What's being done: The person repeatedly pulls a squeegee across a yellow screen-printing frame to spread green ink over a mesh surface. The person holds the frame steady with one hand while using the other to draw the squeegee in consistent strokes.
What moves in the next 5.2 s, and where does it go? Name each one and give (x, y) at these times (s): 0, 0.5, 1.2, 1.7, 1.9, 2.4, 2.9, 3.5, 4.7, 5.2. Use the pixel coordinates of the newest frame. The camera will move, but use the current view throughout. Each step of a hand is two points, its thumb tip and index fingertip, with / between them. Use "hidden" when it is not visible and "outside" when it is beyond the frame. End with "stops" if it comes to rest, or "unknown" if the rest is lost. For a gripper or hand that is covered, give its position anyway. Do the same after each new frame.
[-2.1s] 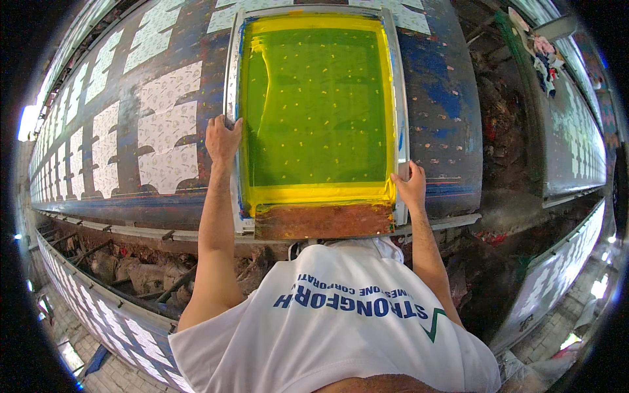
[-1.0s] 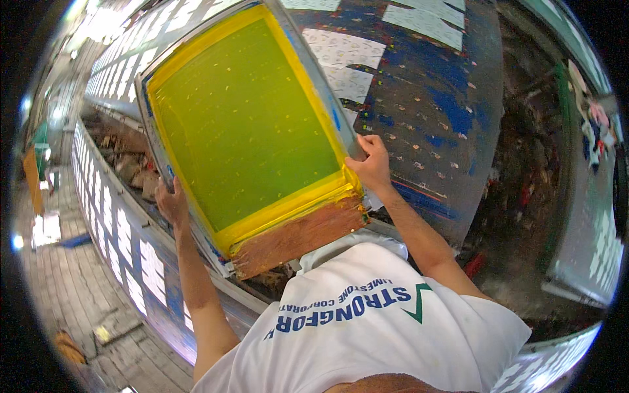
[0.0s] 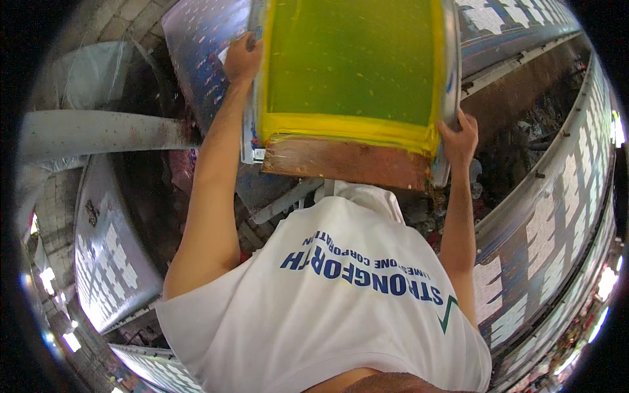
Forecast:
yellow-green screen-printing frame: (354, 63) (300, 75) (302, 92) (306, 96) (304, 94) (309, 89) (303, 85) (298, 78) (295, 81) (296, 75)
wooden squeegee: (346, 163) (349, 141) (348, 156) (347, 158) (348, 154) (345, 141) (341, 122) (305, 91) (253, 27) (323, 101)
left hand: (262, 40)/(249, 31) (220, 96)/(205, 95) (220, 116)/(206, 114) (222, 121)/(210, 121) (222, 119)/(213, 117) (231, 109)/(219, 104) (231, 106)/(224, 106) (235, 118)/(227, 106) (228, 124)/(223, 110) (228, 114)/(222, 102)
right hand: (441, 120)/(454, 107) (390, 61)/(397, 41) (383, 81)/(385, 62) (383, 83)/(388, 63) (389, 95)/(387, 77) (371, 140)/(348, 130) (360, 118)/(350, 113) (320, 93)/(309, 85) (253, 27)/(250, 24) (334, 100)/(325, 98)

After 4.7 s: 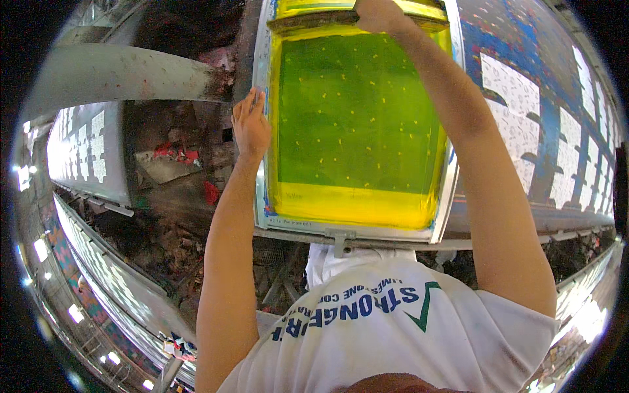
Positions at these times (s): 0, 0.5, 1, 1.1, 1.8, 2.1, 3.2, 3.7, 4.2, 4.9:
yellow-green screen-printing frame: (356, 113) (362, 109) (362, 112) (364, 112) (366, 116) (362, 107) (473, 115) (501, 131) (502, 132) (489, 143)
wooden squeegee: (358, 19) (365, 165) (362, 194) (359, 203) (350, 219) (347, 217) (446, 219) (474, 222) (478, 222) (490, 227)
left hand: (259, 112)/(263, 93) (266, 99)/(267, 81) (278, 93)/(271, 76) (277, 93)/(270, 77) (260, 94)/(255, 80) (259, 95)/(252, 82) (369, 81)/(364, 64) (426, 103)/(423, 86) (436, 107)/(432, 91) (441, 107)/(434, 90)
right hand: (359, 20)/(358, 12) (375, 174)/(369, 162) (369, 203)/(366, 190) (370, 210)/(366, 200) (425, 218)/(434, 201) (434, 192)/(451, 177) (511, 194)/(523, 177) (524, 199)/(533, 185) (524, 199)/(534, 186) (501, 238)/(498, 226)

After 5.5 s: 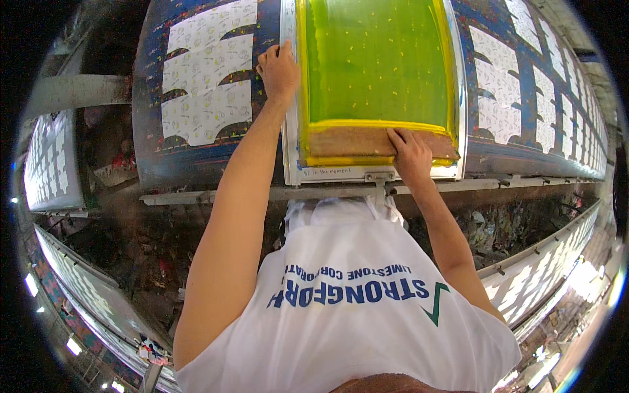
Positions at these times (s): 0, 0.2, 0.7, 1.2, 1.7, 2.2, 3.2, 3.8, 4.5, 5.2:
yellow-green screen-printing frame: (377, 64) (379, 65) (369, 63) (366, 64) (369, 72) (375, 75) (382, 72) (381, 65) (394, 61) (489, 92)
wooden squeegee: (381, 143) (380, 73) outside outside (370, 0) (384, 139) (389, 172) (375, 169) (386, 173) (484, 169)
left hand: (291, 55)/(288, 41) (290, 61)/(287, 42) (281, 68)/(284, 48) (276, 72)/(281, 52) (279, 67)/(285, 46) (286, 57)/(288, 40) (272, 53)/(267, 51) (277, 56)/(263, 46) (274, 53)/(262, 38) (428, 57)/(423, 38)
right hand: (400, 145)/(391, 129) (397, 84)/(389, 71) outside outside (376, 3)/outside (400, 147)/(391, 134) (408, 184)/(400, 166) (441, 142)/(456, 127) (461, 143)/(473, 127) (518, 148)/(523, 137)

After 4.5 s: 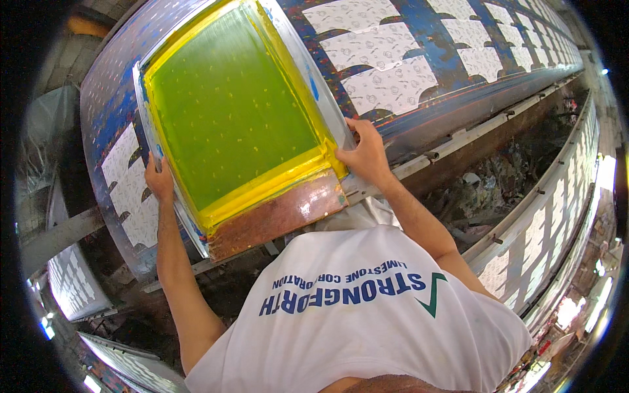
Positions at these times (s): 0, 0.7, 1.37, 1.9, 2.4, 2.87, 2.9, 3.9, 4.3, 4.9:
yellow-green screen-printing frame: (234, 113) (363, 63) (373, 66) (378, 65) (367, 68) (369, 58) (369, 58) (363, 61) (363, 65) (372, 71)
wooden squeegee: (278, 216) (404, 151) (411, 153) (412, 148) (417, 142) (414, 134) (415, 134) outside outside (406, 122)
left hand: (164, 158)/(151, 151) (269, 81)/(250, 70) (281, 87)/(270, 75) (285, 84)/(274, 75) (294, 78)/(283, 69) (297, 73)/(290, 65) (297, 73)/(291, 65) (294, 85)/(288, 75) (292, 84)/(287, 74) (292, 76)/(287, 68)
right hand: (339, 148)/(347, 121) (448, 97)/(450, 81) (451, 103)/(453, 87) (454, 101)/(459, 83) (441, 146)/(424, 135) (430, 137)/(416, 123) (429, 137)/(415, 123) outside outside (421, 124)/(407, 116)

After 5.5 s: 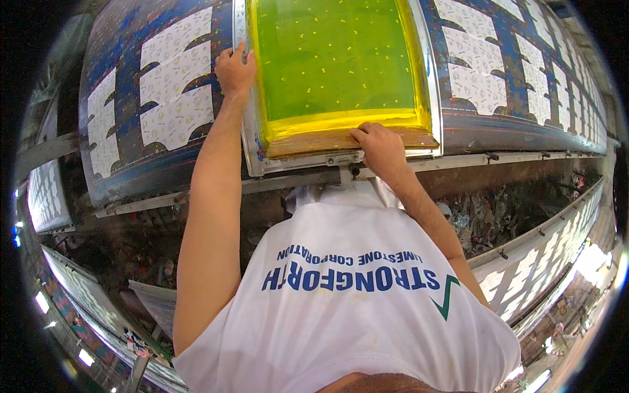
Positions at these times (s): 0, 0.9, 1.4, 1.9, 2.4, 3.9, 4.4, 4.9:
yellow-green screen-printing frame: (336, 57) (336, 51) (339, 49) (400, 33) (466, 59) (456, 69) (465, 72) (466, 62)
wooden squeegee: (352, 140) (348, 156) (349, 159) (403, 141) (472, 145) (486, 143) (482, 134) (477, 96)
left hand: (251, 53)/(244, 41) (237, 59)/(231, 47) (237, 65)/(230, 51) (279, 26)/(274, 12) (391, 37)/(387, 23) (405, 43)/(398, 33) (411, 41)/(406, 33) (412, 42)/(406, 35)
right hand: (368, 148)/(355, 132) (429, 120)/(435, 106) (430, 116)/(434, 105) (473, 106)/(476, 95) (511, 117)/(511, 111) (496, 152)/(490, 138) (490, 140)/(485, 128) (481, 100)/(479, 94)

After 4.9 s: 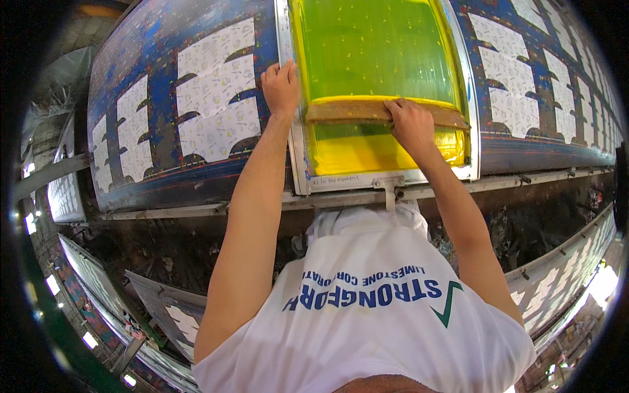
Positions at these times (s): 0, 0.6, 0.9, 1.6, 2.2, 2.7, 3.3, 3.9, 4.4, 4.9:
yellow-green screen-printing frame: (379, 69) (373, 65) (373, 71) (367, 69) (373, 71) (377, 71) (373, 61) (369, 64) (368, 66) (374, 67)
wooden squeegee: (387, 112) outside (368, 20) outside (363, 36) (388, 146) (394, 106) outside outside (403, 72)
left hand: (294, 67)/(290, 61) (289, 74)/(286, 67) (290, 76)/(286, 67) (291, 79)/(288, 70) (285, 73)/(284, 68) (292, 68)/(290, 61) (288, 70)/(287, 62) (283, 82)/(280, 73) (282, 81)/(279, 71) (286, 70)/(284, 63)
right hand: (396, 116)/(391, 108) (369, 3)/(366, 0) (373, 23)/(369, 20) outside (370, 35)/(364, 34) (401, 152)/(390, 143) (402, 108)/(395, 102) outside outside (402, 75)/(404, 75)

